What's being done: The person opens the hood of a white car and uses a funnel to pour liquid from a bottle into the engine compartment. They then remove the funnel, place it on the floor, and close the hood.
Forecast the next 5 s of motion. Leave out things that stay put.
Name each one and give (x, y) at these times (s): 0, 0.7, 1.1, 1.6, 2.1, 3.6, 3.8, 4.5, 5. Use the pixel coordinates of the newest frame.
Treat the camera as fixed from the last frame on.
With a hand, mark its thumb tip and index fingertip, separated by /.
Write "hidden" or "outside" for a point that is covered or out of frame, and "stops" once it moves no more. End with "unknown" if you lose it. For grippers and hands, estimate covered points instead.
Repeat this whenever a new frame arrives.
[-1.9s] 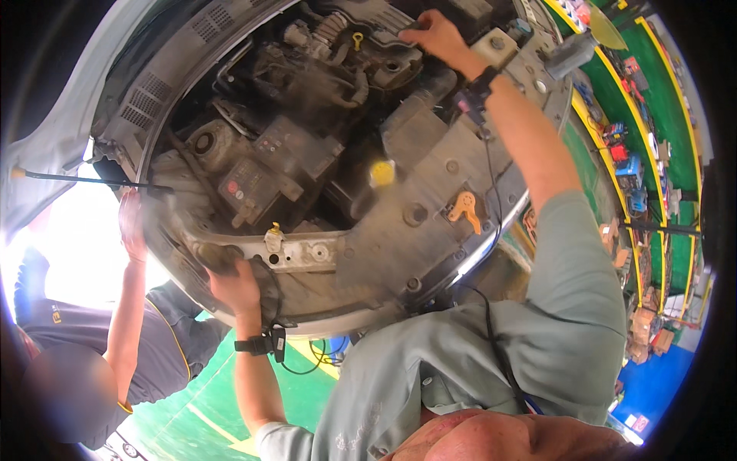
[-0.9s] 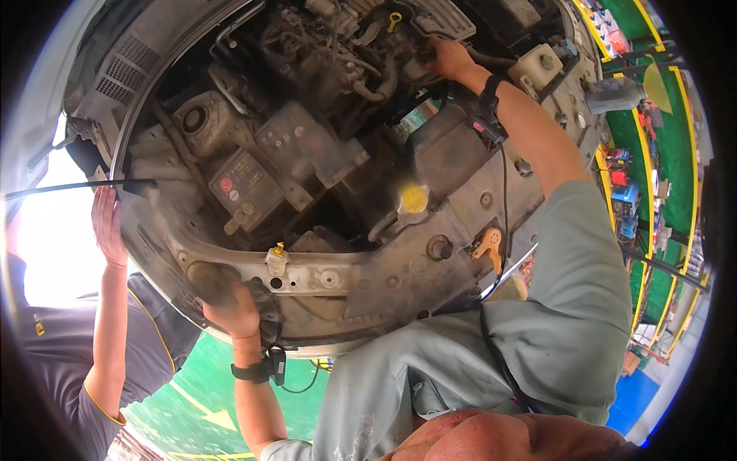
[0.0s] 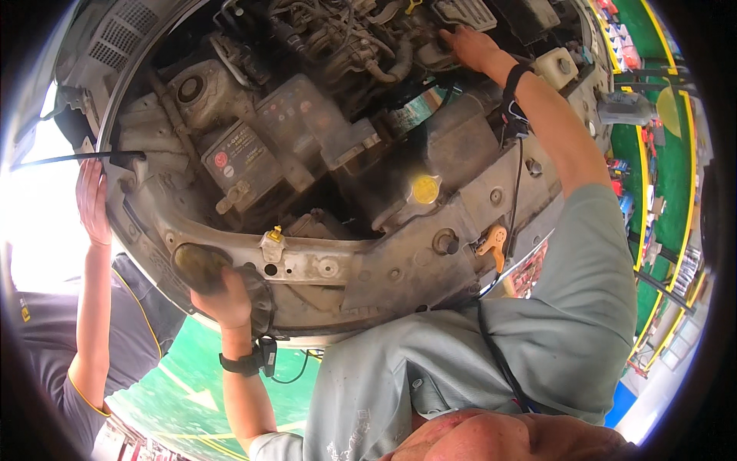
dark oily rag: (210, 272) (205, 273) (224, 258) (219, 242) (219, 241) (208, 270) stops
left hand: (221, 267)/(215, 259) (230, 261)/(224, 253) (239, 261)/(213, 264) (240, 247)/(212, 249) (240, 246)/(213, 249) (223, 268)/(212, 255) stops
right hand: (455, 50)/(445, 30) (452, 47)/(445, 32) (446, 24)/(441, 9) (448, 29)/(444, 14) (454, 31)/(451, 16) (452, 50)/(442, 27) (451, 49)/(443, 27) (451, 37)/(461, 44) (457, 40)/(464, 35)

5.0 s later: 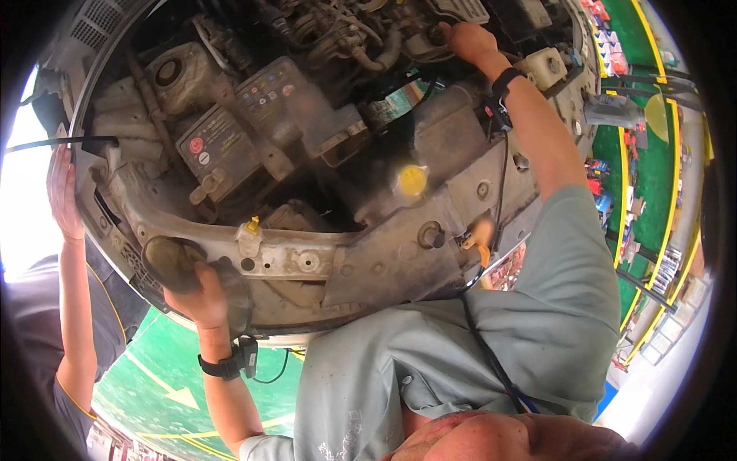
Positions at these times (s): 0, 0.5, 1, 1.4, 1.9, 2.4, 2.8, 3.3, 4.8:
right hand: (446, 33)/(453, 28) (439, 33)/(451, 32) (443, 30)/(447, 22) (437, 29)/(452, 35) (457, 39)/(450, 25) (441, 35)/(449, 29) (454, 36)/(448, 28) (434, 28)/(451, 31) (445, 44)/(437, 25)

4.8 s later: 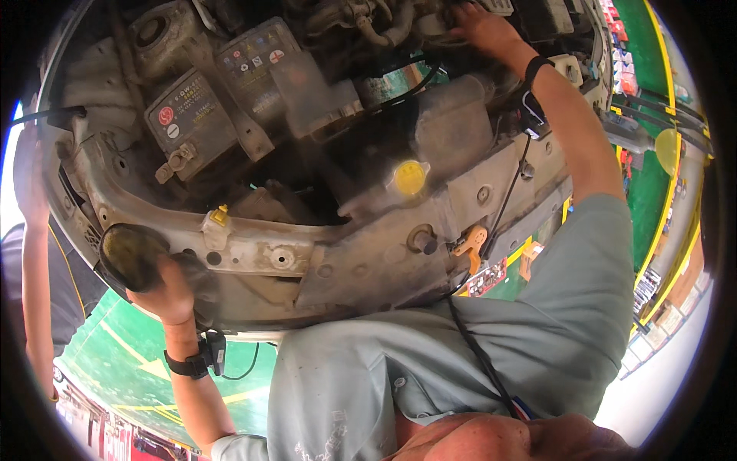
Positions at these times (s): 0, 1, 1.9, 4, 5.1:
dark oily rag: (138, 258) (119, 278) (114, 287) (169, 244) (158, 368)
left hand: (154, 255)/(144, 240) (140, 272)/(123, 253) (133, 276)/(115, 254) (178, 218)/(142, 206) (192, 344)/(141, 285)
right hand: (459, 28)/(454, 8) (458, 29)/(460, 13) (454, 26)/(461, 16) (563, 107)/(567, 101) (264, 375)/(263, 369)

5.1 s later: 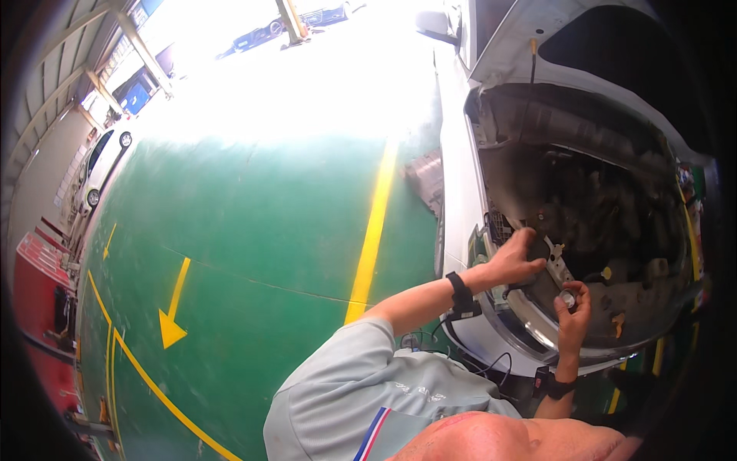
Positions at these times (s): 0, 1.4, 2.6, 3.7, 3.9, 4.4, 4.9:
round silver-gray bottle cap: (565, 301) (505, 298) (474, 300) (463, 291) (461, 289) (468, 296) (480, 310)
left hand: (544, 262)/(533, 233) (504, 301)/(509, 282) (463, 292)/(482, 284) (457, 289)/(468, 282) (458, 288)/(468, 284) (468, 299)/(473, 299) (478, 294)/(485, 305)
right hand: (558, 300)/(569, 285) (489, 303)/(501, 283) (454, 304)/(471, 280) (449, 296)/(456, 271) (450, 294)/(458, 273) (456, 301)/(462, 284) (466, 312)/(478, 292)

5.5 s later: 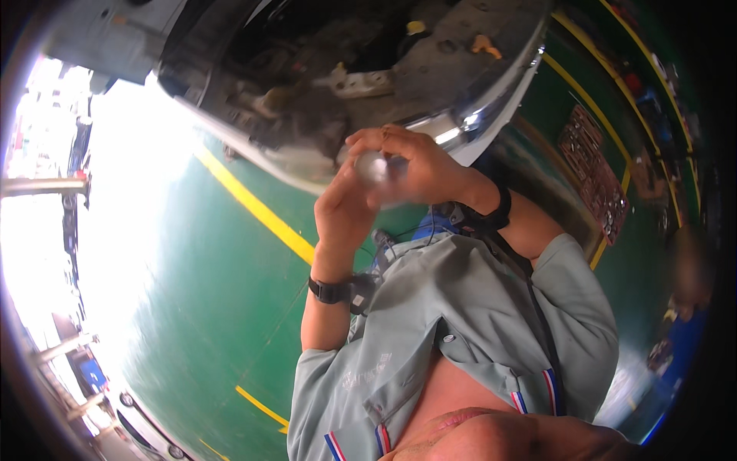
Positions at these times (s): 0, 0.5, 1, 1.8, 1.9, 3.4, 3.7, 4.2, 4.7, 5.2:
yellow plastic funnel: hidden hidden hidden outside outside (248, 187) (210, 303) (217, 384) (253, 411) (298, 448)
gray oil bottle with blue label: hidden hidden outside outside outside (299, 249) (262, 327) (251, 364) (274, 383) (308, 423)
round silver-gray bottle cap: (373, 167) (442, 104) (404, 97) (417, 100) (418, 99) (234, 332) (232, 388) (253, 427) (286, 441) outside
left hand: (341, 164)/(368, 145) (419, 99)/(441, 91) (389, 91)/(405, 88) (401, 93)/(421, 97) (402, 92)/(422, 97) (218, 340)/(228, 315) (224, 398)/(224, 376) (252, 440)/(242, 419) (284, 453)/(278, 435) outside
right hand: (370, 203)/(356, 151) (476, 70)/(464, 56) outside outside outside (310, 251)/(293, 212) (270, 327)/(241, 307) (261, 361)/(232, 355) (284, 382)/(258, 380) (320, 419)/(298, 416)

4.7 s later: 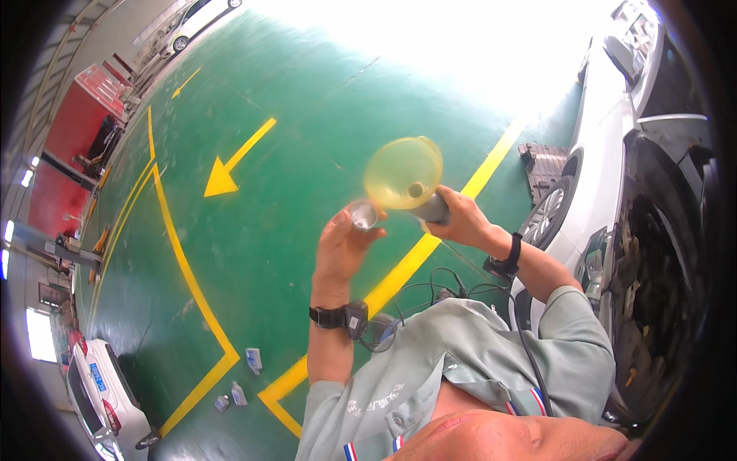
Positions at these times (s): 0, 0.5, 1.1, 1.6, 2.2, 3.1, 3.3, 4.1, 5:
yellow plastic funnel: (403, 174) (310, 212) (259, 238) (254, 235) (226, 265) (232, 384) (233, 434) (254, 365) (286, 329)
gray oil bottle with blue label: (432, 210) (345, 238) (299, 245) (298, 235) (295, 248) (281, 321) (267, 333) (262, 317) (265, 304)
round silver-gray bottle cap: (363, 216) (272, 264) (236, 287) (237, 282) (229, 314) (256, 412) (257, 448) (263, 384) hidden
left hand: (339, 209)/(370, 204) (251, 265)/(276, 254) (218, 292)/(240, 276) (221, 291)/(239, 272) (216, 326)/(229, 303) (256, 426)/(252, 407) (256, 460)/(251, 447) (259, 391)/(261, 380) (300, 347)/(295, 346)
right hand: (431, 222)/(433, 188) (351, 254)/(350, 223) (309, 258)/(299, 230) (311, 248)/(300, 225) (309, 256)/(294, 230) (290, 318)/(268, 300) (275, 331)/(254, 311) (266, 320)/(254, 304) (266, 306)/(256, 292)

